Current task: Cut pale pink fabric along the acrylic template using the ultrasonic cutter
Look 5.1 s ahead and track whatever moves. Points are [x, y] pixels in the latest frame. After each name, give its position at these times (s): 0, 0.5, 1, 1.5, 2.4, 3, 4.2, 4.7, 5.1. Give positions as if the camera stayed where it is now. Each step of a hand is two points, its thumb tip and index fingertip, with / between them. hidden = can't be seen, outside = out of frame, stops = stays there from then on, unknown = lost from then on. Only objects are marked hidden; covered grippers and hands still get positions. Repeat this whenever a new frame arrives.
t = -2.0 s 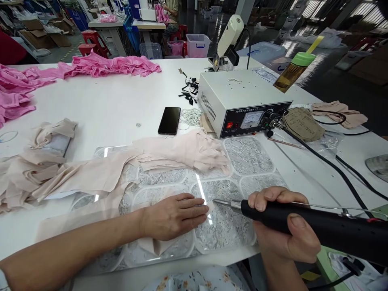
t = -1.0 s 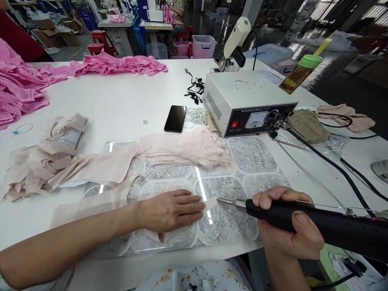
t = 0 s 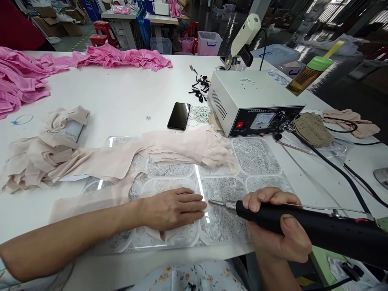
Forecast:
black ultrasonic cutter: [312, 226] [320, 235] [318, 237] [328, 240] [366, 225] [356, 216] [353, 208] [348, 220] [329, 229]
pale pink fabric piece: [122, 195] [123, 195] [121, 196] [121, 196] [163, 207] [165, 201] [163, 197] [157, 200] [157, 201]
left hand: [196, 222]/[203, 216] [195, 222]/[204, 217] [195, 222]/[205, 218] [191, 217]/[199, 211] [207, 207]/[220, 192] [206, 209]/[218, 195] [204, 207]/[202, 202] [200, 208]/[202, 204] [202, 210]/[204, 208]
right hand: [284, 214]/[274, 204] [299, 229]/[285, 215] [292, 228]/[280, 217] [294, 219]/[289, 209] [309, 198]/[304, 190] [307, 193]/[301, 187] [305, 189]/[298, 181] [313, 203]/[304, 192] [306, 218]/[292, 202]

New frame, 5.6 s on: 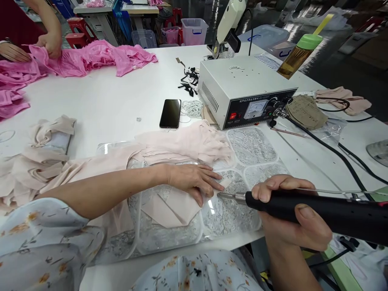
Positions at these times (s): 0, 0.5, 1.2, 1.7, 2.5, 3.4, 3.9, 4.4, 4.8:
black ultrasonic cutter: [318, 212] [316, 211] [310, 213] [301, 212] [295, 215] [304, 220] [381, 250] [387, 252] [371, 242]
pale pink fabric piece: [156, 205] [156, 205] [157, 206] [155, 207] [154, 207] [154, 207] [119, 199] [151, 212] [154, 201]
left hand: [201, 206]/[203, 203] [201, 207]/[204, 202] [200, 206]/[204, 202] [201, 207]/[203, 204] [201, 207]/[204, 204] [201, 207]/[203, 203] [215, 208]/[219, 193] [202, 227]/[207, 202] [204, 218]/[211, 204]
right hand: [297, 204]/[285, 189] [295, 206]/[281, 189] [291, 207]/[279, 193] [282, 208]/[272, 196] [274, 209]/[263, 199] [279, 214]/[267, 200] [367, 244]/[340, 217] [364, 241]/[349, 220] [338, 229]/[328, 212]

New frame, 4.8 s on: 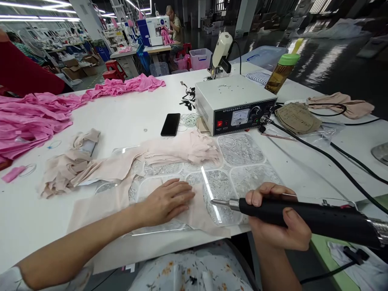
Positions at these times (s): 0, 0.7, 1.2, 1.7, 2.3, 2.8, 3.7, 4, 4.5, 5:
black ultrasonic cutter: [306, 217] [294, 214] [288, 212] [280, 203] [277, 198] [276, 198] [285, 197] [282, 195] [274, 192] [271, 191]
pale pink fabric piece: [147, 189] [151, 185] [151, 183] [154, 180] [155, 179] [155, 179] [155, 179] [155, 181] stops
left hand: [186, 208]/[195, 198] [185, 207]/[198, 196] [185, 207]/[199, 196] [189, 205]/[203, 199] [189, 205]/[204, 197] [190, 205]/[206, 192] [190, 206]/[207, 191] [190, 206]/[207, 192] stops
right hand: [285, 210]/[277, 195] [276, 208]/[267, 195] [268, 205]/[261, 191] [260, 196]/[252, 184] [259, 194]/[249, 182] [259, 193]/[250, 183] [269, 196]/[259, 183] [268, 193]/[260, 181] [261, 190]/[254, 178] [259, 190]/[253, 178]

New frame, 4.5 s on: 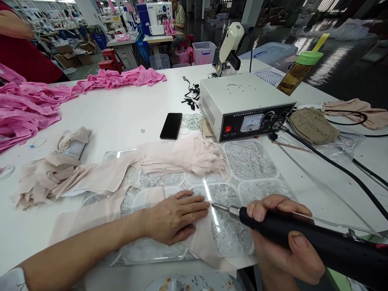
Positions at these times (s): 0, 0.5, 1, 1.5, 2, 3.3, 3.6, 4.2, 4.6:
black ultrasonic cutter: [315, 241] [309, 237] [306, 235] [308, 235] [310, 235] [346, 268] [343, 266] [338, 261] [326, 253]
left hand: [195, 231]/[212, 215] [195, 231]/[211, 215] [195, 232]/[210, 215] [196, 231]/[210, 215] [195, 232]/[213, 214] [199, 241]/[213, 214] [199, 242]/[214, 214] [200, 244]/[212, 216] [202, 245]/[212, 217]
right hand: [294, 234]/[281, 211] [290, 231]/[279, 211] [288, 230]/[279, 215] [285, 227]/[276, 212] [279, 221]/[275, 211] [315, 254]/[294, 232] [315, 256]/[293, 233] [311, 251]/[291, 229] [296, 239]/[284, 221]

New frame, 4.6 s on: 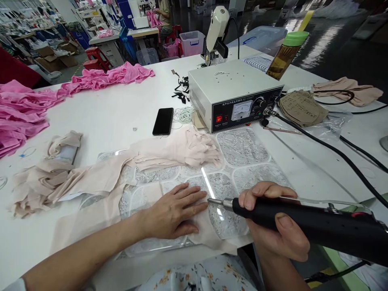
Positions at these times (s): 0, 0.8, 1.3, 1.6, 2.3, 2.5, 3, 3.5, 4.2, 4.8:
black ultrasonic cutter: [306, 222] [321, 231] [322, 240] [318, 239] [316, 230] [314, 229] [312, 226] [317, 238] [315, 252] [323, 256]
right hand: [280, 214]/[270, 199] [291, 221]/[278, 207] [295, 234]/[279, 218] [292, 234]/[277, 218] [286, 221]/[275, 206] [282, 218]/[272, 205] [284, 217]/[273, 203] [287, 228]/[275, 212] [286, 240]/[271, 224] [294, 246]/[277, 226]

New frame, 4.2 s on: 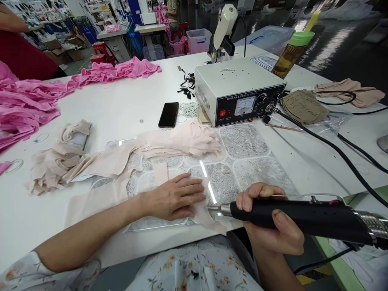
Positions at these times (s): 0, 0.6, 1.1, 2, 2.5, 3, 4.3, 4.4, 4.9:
black ultrasonic cutter: [300, 217] [306, 220] [302, 217] [315, 223] [314, 226] [312, 228] [307, 230] [305, 230] [293, 216]
left hand: [194, 216]/[207, 199] [194, 219]/[205, 201] [194, 220]/[206, 201] [186, 203]/[197, 186] [193, 216]/[202, 201] [197, 221]/[205, 204] [200, 224]/[207, 206] stops
right hand: [276, 210]/[265, 198] [283, 214]/[270, 199] [277, 209]/[267, 196] [297, 217]/[283, 203] [292, 220]/[279, 206] [297, 227]/[283, 210] [296, 231]/[282, 216] [297, 229]/[282, 214] [285, 219]/[274, 205]

